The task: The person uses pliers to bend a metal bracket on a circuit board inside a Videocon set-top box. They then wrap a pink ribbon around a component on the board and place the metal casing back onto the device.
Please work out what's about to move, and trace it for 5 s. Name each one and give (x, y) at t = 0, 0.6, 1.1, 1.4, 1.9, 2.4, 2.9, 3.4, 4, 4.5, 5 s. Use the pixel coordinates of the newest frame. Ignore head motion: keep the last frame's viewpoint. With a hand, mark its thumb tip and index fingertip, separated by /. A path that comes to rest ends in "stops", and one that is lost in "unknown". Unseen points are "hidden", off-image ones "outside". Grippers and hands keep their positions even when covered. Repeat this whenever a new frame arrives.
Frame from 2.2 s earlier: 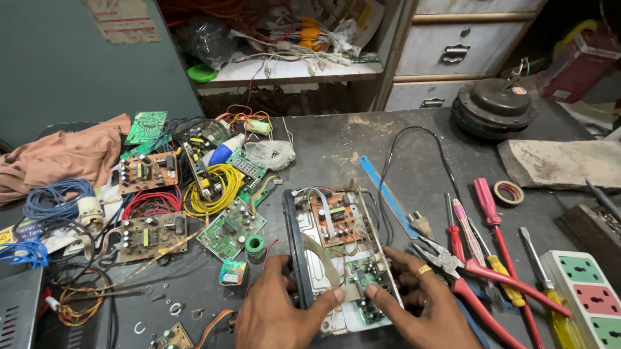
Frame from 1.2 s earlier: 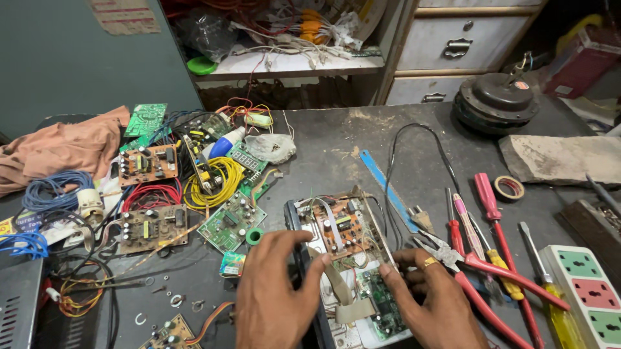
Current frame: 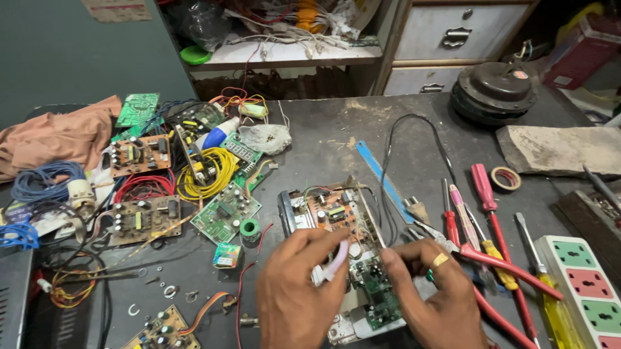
pink ribbon cable: (339, 260) (357, 261) (364, 243) (361, 244) (358, 246) (352, 247) (348, 251) (348, 252) (346, 254) (342, 254) (335, 252)
left hand: (345, 256)/(343, 230) (349, 276)/(353, 231) (349, 249)/(352, 217) (354, 244)/(354, 222) (361, 309)/(343, 271) (358, 308)/(345, 257) (357, 309)/(345, 267) (359, 308)/(347, 273) (359, 309)/(345, 273) (353, 272)/(326, 253) (347, 252)/(327, 247)
right hand: (386, 259)/(389, 261) (360, 295)/(362, 269) (386, 270)/(370, 246) (376, 280)/(366, 256) (374, 281)/(371, 273) (367, 278)/(370, 261) (368, 281)/(371, 259) (366, 282)/(371, 260) (366, 286)/(370, 262) (365, 286)/(366, 266) (362, 285)/(364, 270)

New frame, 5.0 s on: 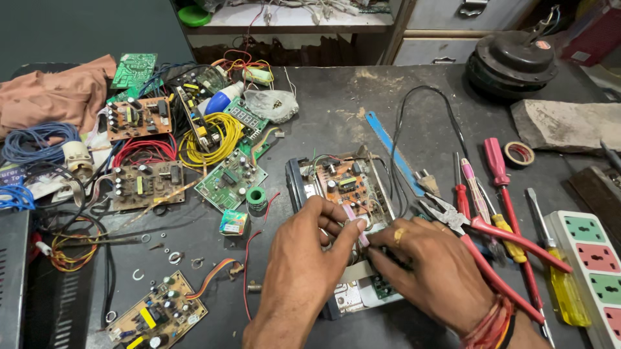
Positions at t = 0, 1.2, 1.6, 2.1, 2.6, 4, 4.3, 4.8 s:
pink ribbon cable: (353, 219) (347, 214) (358, 221) (360, 220) (352, 223) (332, 214) (343, 217) (348, 235)
left hand: (359, 223)/(338, 217) (353, 224)/(337, 221) (342, 212)/(335, 214) (333, 223)/(320, 216) (331, 231)/(318, 214) (346, 213)/(316, 209) (335, 226)/(322, 212) (336, 207)/(317, 196)
right hand: (373, 256)/(376, 242) (363, 252)/(366, 241) (381, 251)/(375, 239) (379, 257)/(373, 239) (366, 250)/(368, 241) (350, 249)/(346, 236) (364, 228)/(364, 213) (382, 218)/(382, 196)

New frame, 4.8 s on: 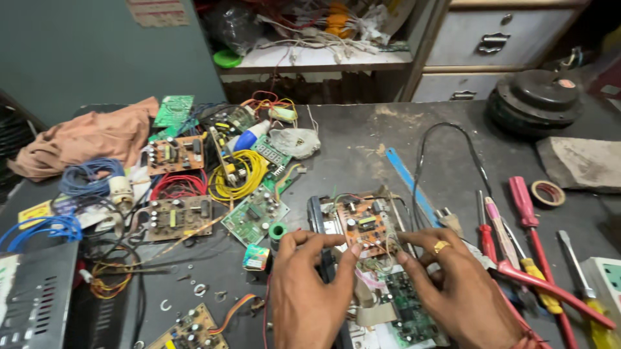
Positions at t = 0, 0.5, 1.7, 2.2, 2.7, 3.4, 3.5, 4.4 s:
left hand: (356, 250)/(338, 237) (360, 257)/(343, 247) (380, 261)/(360, 247) (375, 269)/(358, 248) (367, 280)/(363, 264) (381, 300)/(355, 239) (375, 301)/(363, 240) (365, 301)/(360, 241)
right hand: (403, 262)/(403, 239) (384, 284)/(382, 268) (404, 278)/(392, 262) (382, 292)/(384, 284) (381, 287)/(385, 272) (391, 299)/(398, 284) (395, 299)/(403, 286) (402, 294)/(403, 279)

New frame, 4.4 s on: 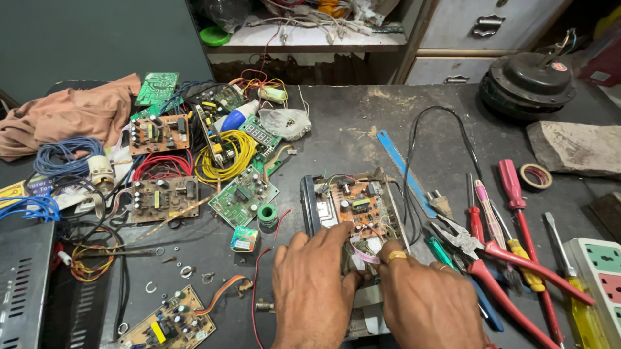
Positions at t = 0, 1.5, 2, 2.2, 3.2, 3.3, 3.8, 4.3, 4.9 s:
pink ribbon cable: (365, 256) (377, 239) (357, 250) (354, 250) (347, 241) (348, 240) (356, 244) (356, 252) (368, 260)
left hand: (353, 281)/(348, 221) (359, 237)/(350, 230) (356, 262)/(349, 231) (355, 260)/(350, 241) (346, 251)/(346, 223) (346, 249)/(347, 218) (341, 253)/(352, 233) (350, 260)/(355, 243) (353, 263)/(367, 243)
right hand: (389, 274)/(391, 259) (390, 228)/(390, 212) (369, 239)/(369, 213) (365, 256)/(358, 215) (363, 258)/(367, 208) (362, 262)/(368, 207) (363, 264)/(367, 227) (366, 274)/(372, 251) (374, 289)/(382, 274)

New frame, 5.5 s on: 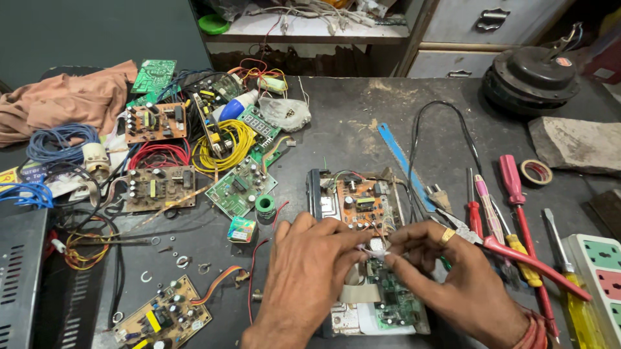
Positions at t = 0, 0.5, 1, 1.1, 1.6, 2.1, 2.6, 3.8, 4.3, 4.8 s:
left hand: (361, 259)/(371, 235) (362, 259)/(364, 248) (372, 258)/(365, 246) (370, 280)/(367, 234) (368, 308)/(359, 256) (354, 339)/(360, 243) (360, 320)/(370, 239) outside/(350, 235) (373, 318)/(354, 254) (368, 314)/(355, 252)
right hand: (391, 269)/(391, 249) (380, 276)/(381, 245) (388, 270)/(381, 245) (390, 268)/(382, 242) (376, 272)/(379, 258) (379, 279)/(381, 267) (376, 282)/(379, 274) (371, 285)/(372, 276) (379, 274)/(376, 263) (376, 274)/(378, 263)

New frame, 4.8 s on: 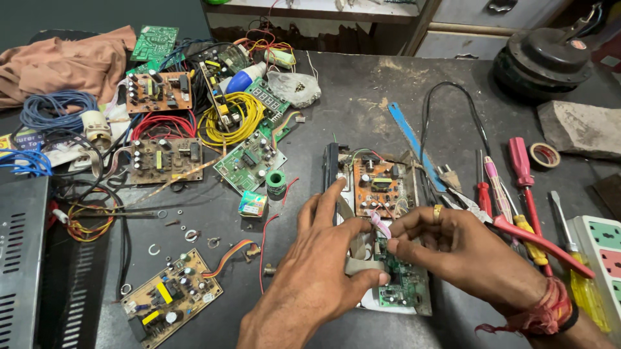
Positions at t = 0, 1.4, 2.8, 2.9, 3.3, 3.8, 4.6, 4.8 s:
left hand: (380, 287)/(367, 227) (386, 287)/(371, 222) (389, 280)/(377, 218) (387, 280)/(375, 218) (389, 282)/(373, 218) stops

